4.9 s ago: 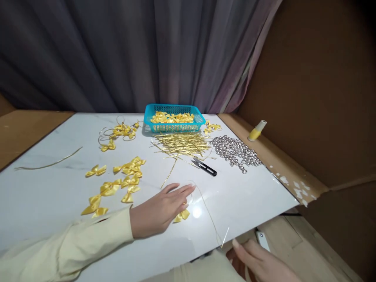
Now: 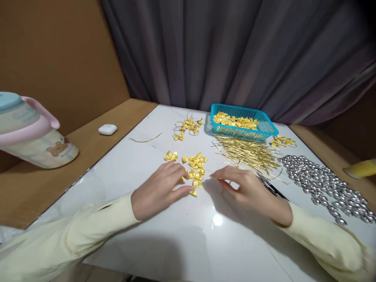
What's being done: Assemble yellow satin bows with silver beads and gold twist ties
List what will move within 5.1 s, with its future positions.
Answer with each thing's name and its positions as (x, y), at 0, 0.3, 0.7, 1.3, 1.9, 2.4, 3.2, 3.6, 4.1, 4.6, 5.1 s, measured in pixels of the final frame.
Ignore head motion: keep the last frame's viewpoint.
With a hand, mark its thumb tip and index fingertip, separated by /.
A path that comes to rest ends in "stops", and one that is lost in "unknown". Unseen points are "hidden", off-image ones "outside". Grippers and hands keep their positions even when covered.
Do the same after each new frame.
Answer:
yellow satin bow: (195, 187) (193, 187) (195, 188) (196, 195) (198, 201) (207, 192) (218, 172) (229, 183) (233, 185) (235, 186) (235, 189)
sewing needle with thread: (209, 174) (191, 179) (194, 181) (201, 190) (202, 195) (209, 185) (258, 167) (249, 188) (243, 192) (242, 192) (244, 195)
left hand: (193, 187)/(188, 183) (193, 191)/(187, 188) (190, 188)/(190, 189) (192, 191)/(188, 195) (199, 196)/(192, 197) (209, 192)/(206, 195) (223, 171)/(219, 174) (238, 182)/(233, 187) (239, 185)/(234, 187) (240, 187)/(237, 193) (240, 189)/(236, 195)
right hand: (224, 182)/(210, 181) (202, 182)/(190, 186) (203, 184)/(197, 188) (207, 189)/(204, 195) (219, 198)/(205, 204) (222, 187)/(213, 192) (277, 172)/(263, 165) (260, 188)/(251, 182) (251, 197)/(245, 202) (251, 199)/(245, 204) (253, 201)/(246, 208)

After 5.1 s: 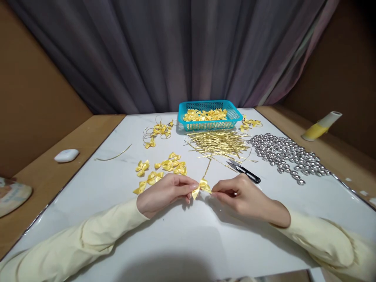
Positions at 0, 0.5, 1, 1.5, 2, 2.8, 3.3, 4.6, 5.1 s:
yellow satin bow: (201, 188) (200, 182) (204, 185) (203, 194) (205, 195) (208, 204) (209, 209) (212, 219) (212, 222)
sewing needle with thread: (210, 191) (213, 198) (212, 180) (206, 195) (209, 190) (211, 197) (211, 203) (210, 210) (212, 213)
left hand: (201, 188)/(200, 194) (200, 185)/(200, 182) (200, 186)/(202, 187) (204, 190)/(202, 205) (202, 188)/(198, 204) (202, 192)/(202, 194) (204, 196)/(196, 191) (211, 208)/(203, 209) (214, 212)/(205, 213)
right hand: (217, 195)/(213, 204) (219, 200)/(222, 208) (221, 184)/(218, 187) (209, 200)/(204, 207) (212, 193)/(211, 199) (217, 202)/(219, 206) (217, 207)/(219, 211) (215, 212)/(212, 213) (214, 212)/(214, 219)

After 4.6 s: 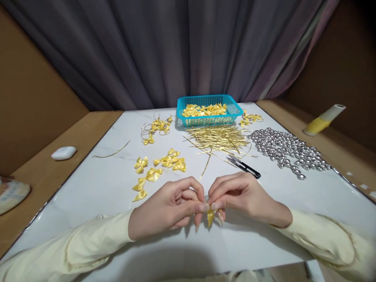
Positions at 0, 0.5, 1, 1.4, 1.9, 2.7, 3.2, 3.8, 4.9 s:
yellow satin bow: (210, 215) (211, 218) (210, 217) (209, 222) (208, 224) (209, 223) stops
sewing needle with thread: (209, 206) (210, 209) (209, 207) (210, 211) (210, 211) (210, 211) (212, 216) (213, 219) (213, 214)
left hand: (210, 204)/(201, 205) (212, 209)/(204, 209) (214, 210)/(203, 208) (213, 210)/(203, 209) (212, 213)/(203, 210) (213, 214)/(203, 210) (215, 217)/(204, 214) (213, 220)/(204, 221) (204, 217)/(192, 237)
right hand: (214, 208)/(211, 209) (212, 208)/(213, 216) (210, 206)/(212, 213) (211, 215)/(212, 221) (211, 213)/(212, 218) (212, 212)/(212, 217) (213, 216)/(214, 222) (216, 220)/(215, 224) (217, 214)/(218, 221)

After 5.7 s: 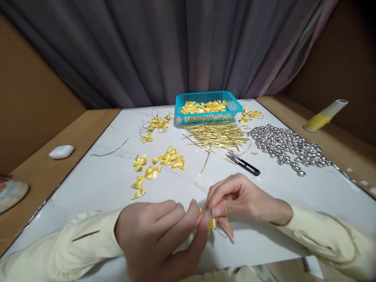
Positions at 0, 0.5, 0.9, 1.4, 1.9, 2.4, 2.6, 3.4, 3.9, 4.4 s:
yellow satin bow: (210, 222) (208, 224) (206, 221) (207, 220) (208, 226) (206, 224) (206, 224) (206, 224) (208, 226) (205, 215)
sewing needle with thread: (210, 212) (210, 211) (206, 206) (206, 206) (209, 212) (206, 178) (205, 178) (214, 163) stops
left hand: (196, 219)/(205, 218) (190, 218)/(201, 218) (189, 223)/(199, 214) (186, 223)/(191, 221) (187, 231)/(196, 219) (200, 183)/(204, 189) (201, 186)/(200, 187) (206, 205)/(206, 209) (208, 211)/(208, 217) (204, 215)/(204, 214)
right hand: (215, 216)/(214, 220) (213, 213)/(215, 219) (209, 207)/(212, 219) (210, 204)/(213, 218) (211, 219)/(213, 222) (211, 176)/(205, 176) (211, 176)/(205, 175) (220, 163)/(218, 167) (219, 164)/(217, 167) (219, 164)/(219, 170)

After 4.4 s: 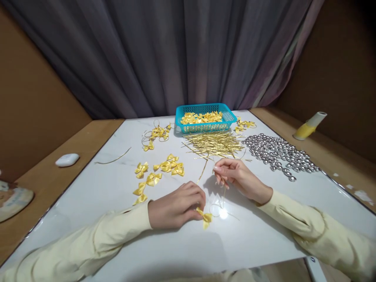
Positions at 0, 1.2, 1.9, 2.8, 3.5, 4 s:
yellow satin bow: (204, 217) (202, 189) (199, 179) (198, 191) (200, 197) (202, 192)
sewing needle with thread: (213, 170) (205, 184) (203, 180) (201, 186) (201, 190) (205, 184)
left hand: (203, 217)/(203, 216) (197, 185)/(198, 177) (195, 177)/(198, 187) (199, 182)/(197, 198) (202, 189)/(202, 194) (200, 189)/(200, 195)
right hand: (216, 169)/(216, 175) (203, 183)/(208, 189) (214, 185)/(204, 189) (204, 187)/(201, 193) (202, 191)/(204, 196) (205, 183)/(205, 189)

